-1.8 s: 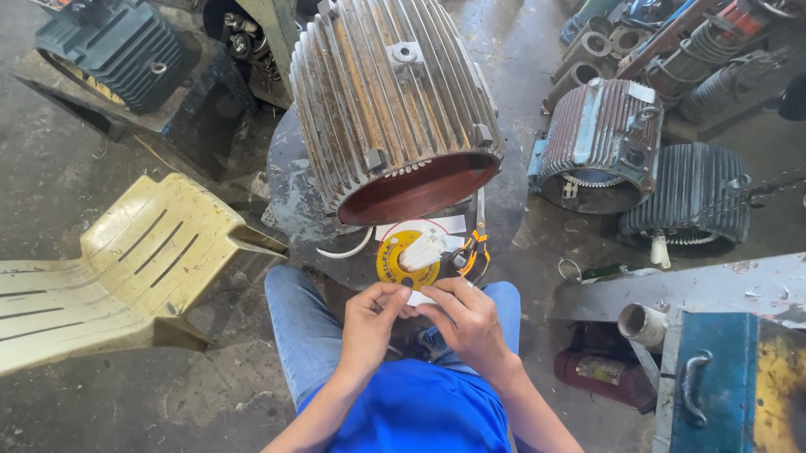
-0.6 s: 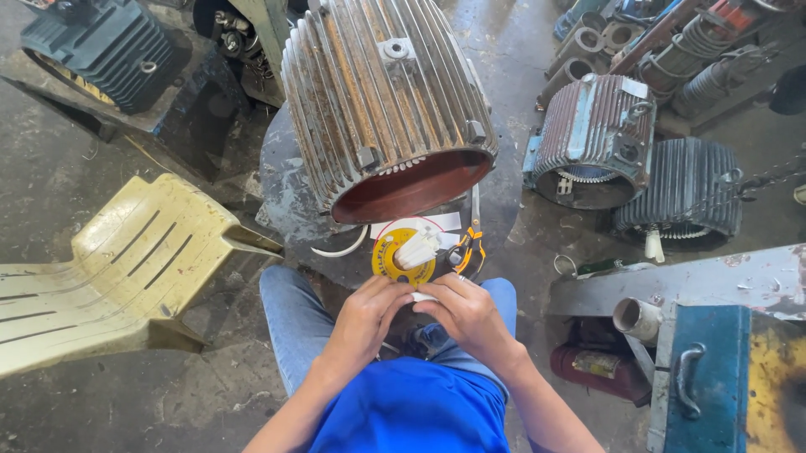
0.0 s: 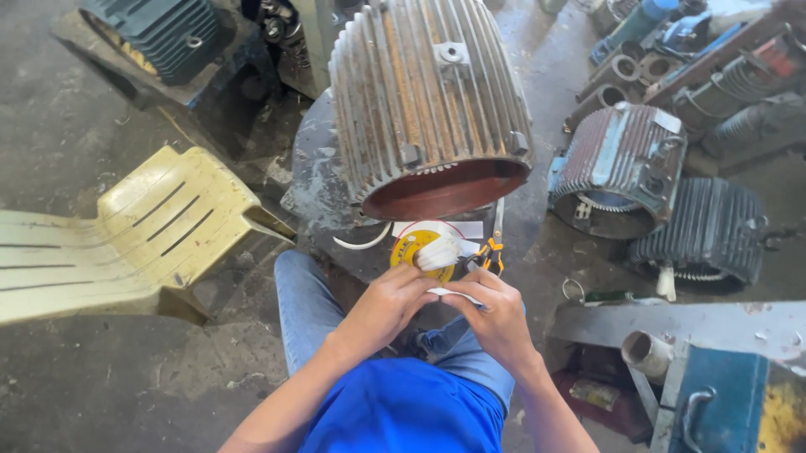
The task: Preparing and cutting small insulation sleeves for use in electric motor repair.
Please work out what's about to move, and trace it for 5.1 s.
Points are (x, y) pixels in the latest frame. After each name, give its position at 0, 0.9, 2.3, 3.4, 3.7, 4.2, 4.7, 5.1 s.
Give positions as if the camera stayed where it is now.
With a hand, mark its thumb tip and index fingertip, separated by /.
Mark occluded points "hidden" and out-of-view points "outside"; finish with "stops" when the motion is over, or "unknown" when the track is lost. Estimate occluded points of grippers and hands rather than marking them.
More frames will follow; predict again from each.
white insulation paper strip: (445, 292) (436, 292) (433, 271) (436, 297) (437, 300) stops
left hand: (437, 293)/(441, 288) (431, 290)/(434, 294) (438, 275)/(440, 270) (431, 295)/(437, 297) (425, 298)/(434, 298) (432, 299)/(435, 305) stops
right hand: (443, 295)/(440, 288) (438, 294)/(435, 292) (439, 276)/(437, 273) (437, 300)/(435, 299) (446, 305)/(443, 300) (436, 303)/(434, 302) stops

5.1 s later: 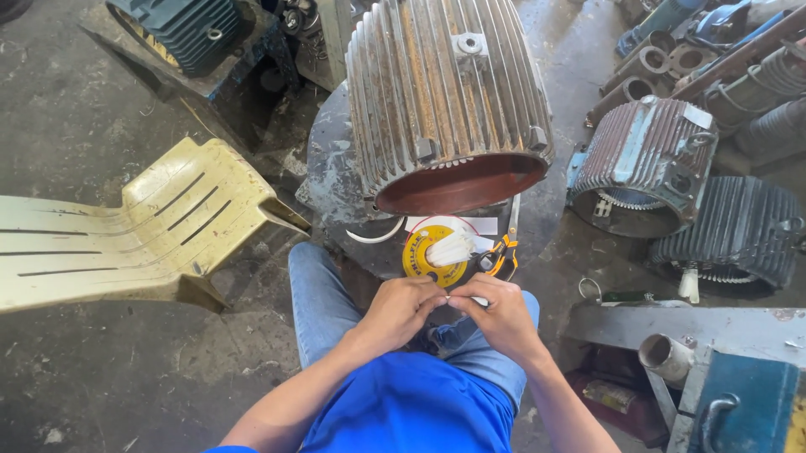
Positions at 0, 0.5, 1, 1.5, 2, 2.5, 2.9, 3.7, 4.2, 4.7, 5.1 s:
white insulation paper strip: (451, 297) (449, 299) (444, 305) (449, 289) (446, 275) (454, 275) (453, 278) (455, 280) (454, 280) (453, 285) (446, 290)
left hand: (442, 297)/(446, 303) (436, 300)/(438, 302) (434, 302)/(430, 317) (437, 290)/(440, 296) (437, 276)/(440, 280) (446, 275)/(452, 278) (441, 277)/(438, 287) (443, 278)/(448, 283) (450, 280)/(447, 292) (440, 284)/(443, 289) (438, 289)/(434, 302)
right hand: (448, 299)/(446, 301) (448, 301)/(445, 295) (442, 304)/(441, 308) (449, 291)/(445, 287) (449, 275)/(449, 277) (460, 274)/(458, 273) (453, 280)/(452, 276) (452, 284)/(450, 277) (460, 280)/(454, 277) (452, 287)/(449, 281) (450, 290)/(447, 290)

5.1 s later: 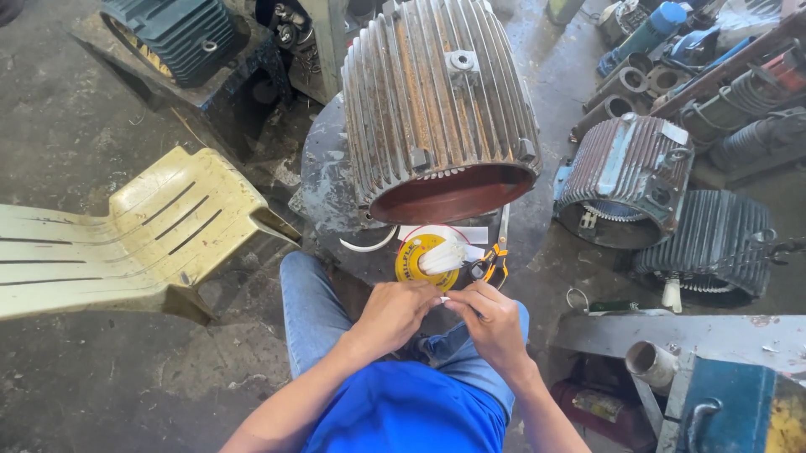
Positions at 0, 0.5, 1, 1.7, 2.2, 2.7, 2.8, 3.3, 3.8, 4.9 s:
white insulation paper strip: (445, 298) (449, 298) (449, 300) (443, 298) (438, 296) (445, 306) (446, 306) (454, 312) (450, 318) (479, 298)
left hand: (436, 297)/(432, 310) (434, 295)/(433, 307) (433, 297)/(434, 307) (428, 296)/(435, 303) (415, 294)/(421, 295) (441, 311)/(441, 305) (433, 309)/(434, 302) (446, 311)/(449, 308) (449, 317)/(450, 322) (437, 299)/(440, 304)
right hand: (448, 298)/(445, 298) (447, 297)/(446, 295) (446, 303)/(445, 300) (445, 300)/(444, 298) (467, 298)/(464, 290) (462, 305)/(461, 308) (465, 309)/(465, 307) (453, 320)/(457, 309) (451, 320)/(455, 321) (483, 299)/(472, 307)

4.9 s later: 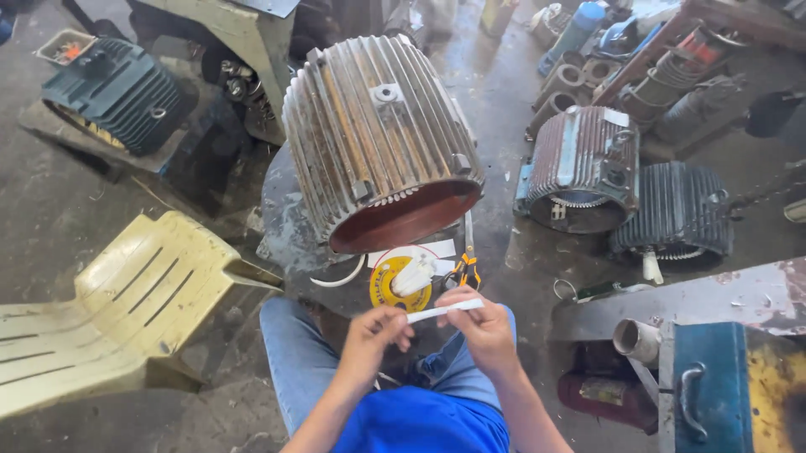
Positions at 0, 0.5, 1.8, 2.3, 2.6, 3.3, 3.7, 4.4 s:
white insulation paper strip: (445, 310) (416, 324) (412, 319) (414, 301) (415, 298) (423, 300) stops
left hand: (407, 318)/(411, 322) (406, 321)/(412, 318) (407, 321)/(413, 320) (410, 308)/(411, 290) (409, 308)/(410, 286) (416, 301)/(419, 298) (410, 304)/(416, 299) (417, 307)/(419, 304)
right hand: (446, 309)/(437, 320) (414, 332)/(413, 321) (418, 320)/(414, 317) (423, 302)/(425, 299) (425, 302)/(425, 292) (424, 302)/(423, 295) (425, 304)/(425, 298) (423, 306)/(424, 302)

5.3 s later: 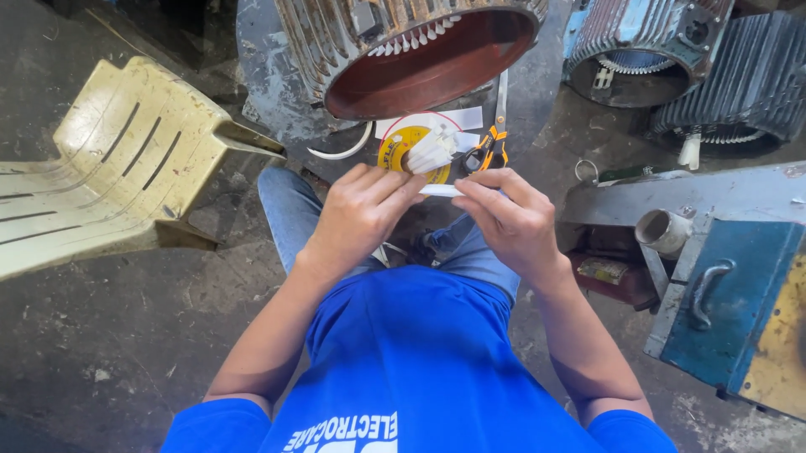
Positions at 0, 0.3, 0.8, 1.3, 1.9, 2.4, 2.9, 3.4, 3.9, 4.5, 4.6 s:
white insulation paper strip: (438, 190) (443, 199) (439, 195) (425, 200) (441, 180) (433, 149) (435, 155) hidden hidden hidden hidden
white insulation paper strip: hidden hidden hidden hidden hidden (359, 143) (364, 139) (351, 148) (441, 210) (430, 229) (430, 227)
left hand: (423, 193)/(426, 182) (437, 201)/(438, 194) (431, 199)/(431, 189) (441, 202)/(441, 196) (400, 205)/(388, 165) (360, 161)/(353, 144) (366, 150)/(355, 147) (360, 158)/(355, 160) (438, 240)/(433, 235) (428, 232)/(430, 227) (426, 234)/(424, 216)
right hand: (456, 196)/(455, 185) (449, 201)/(446, 196) (454, 201)/(455, 189) (448, 204)/(446, 192) (489, 181)/(486, 174) (435, 151)/(435, 134) (426, 183)/(449, 137) (457, 211)/(489, 172) (443, 210)/(433, 218) (430, 234)/(433, 216) (433, 236)/(433, 217)

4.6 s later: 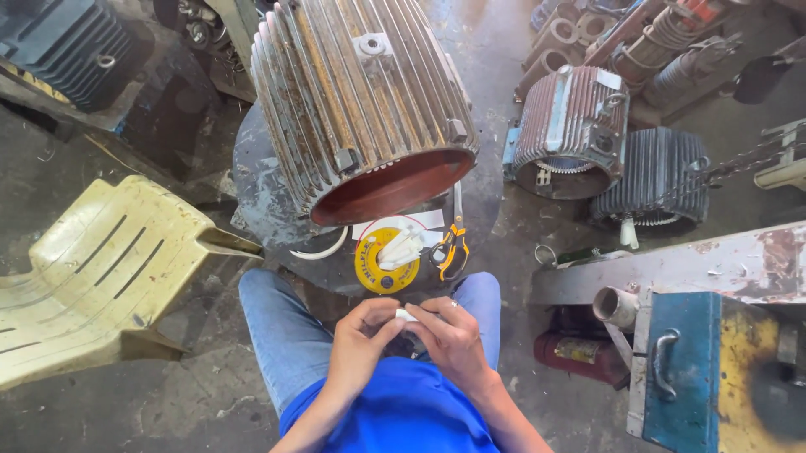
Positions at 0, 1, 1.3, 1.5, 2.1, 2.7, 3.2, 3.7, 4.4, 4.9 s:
left hand: (402, 321)/(399, 305) (398, 308)/(405, 313) (399, 304)/(405, 313) (398, 303)/(400, 313) (397, 299)/(397, 308) (393, 306)/(397, 316) (404, 312)/(411, 317) (392, 308)/(399, 312) (399, 314)/(407, 320) (404, 310)/(412, 313)
right hand: (408, 323)/(408, 305) (406, 318)/(404, 316) (406, 313)/(403, 311) (405, 313)/(403, 312) (413, 312)/(408, 307) (414, 314)/(409, 310) (414, 317)/(413, 313) (420, 315)/(415, 307) (411, 310)/(412, 314) (422, 301)/(423, 299)

